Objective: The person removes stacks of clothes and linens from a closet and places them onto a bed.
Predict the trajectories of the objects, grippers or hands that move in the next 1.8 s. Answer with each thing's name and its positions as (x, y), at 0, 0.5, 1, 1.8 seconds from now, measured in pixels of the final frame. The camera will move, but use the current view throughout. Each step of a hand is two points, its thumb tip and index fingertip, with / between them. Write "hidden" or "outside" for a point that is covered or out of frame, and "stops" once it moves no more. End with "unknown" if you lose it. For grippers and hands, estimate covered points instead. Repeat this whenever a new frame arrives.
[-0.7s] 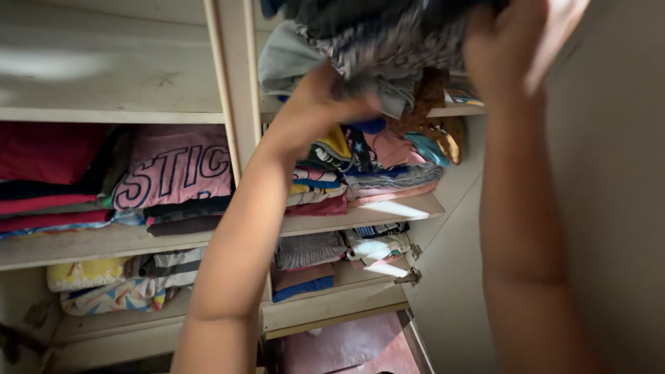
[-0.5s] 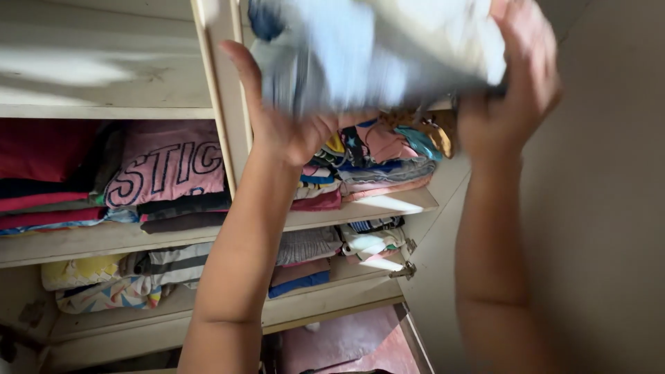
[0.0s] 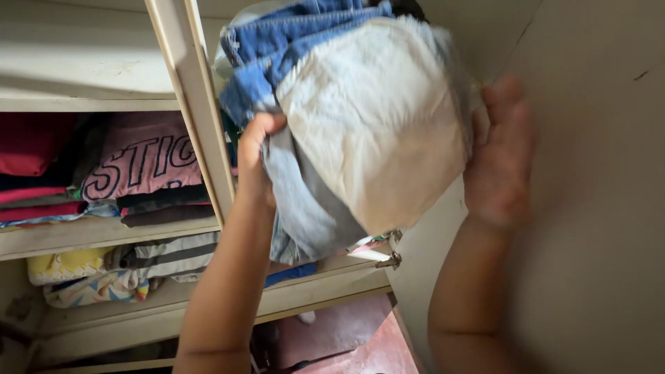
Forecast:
stack of folded denim shorts: (348, 125) (332, 242) (370, 359) outside
left hand: (273, 120)/(302, 106) (267, 237)/(300, 219) (308, 344)/(344, 324) outside
right hand: (474, 169)/(504, 104) (444, 263)/(429, 194) outside/(504, 370) outside

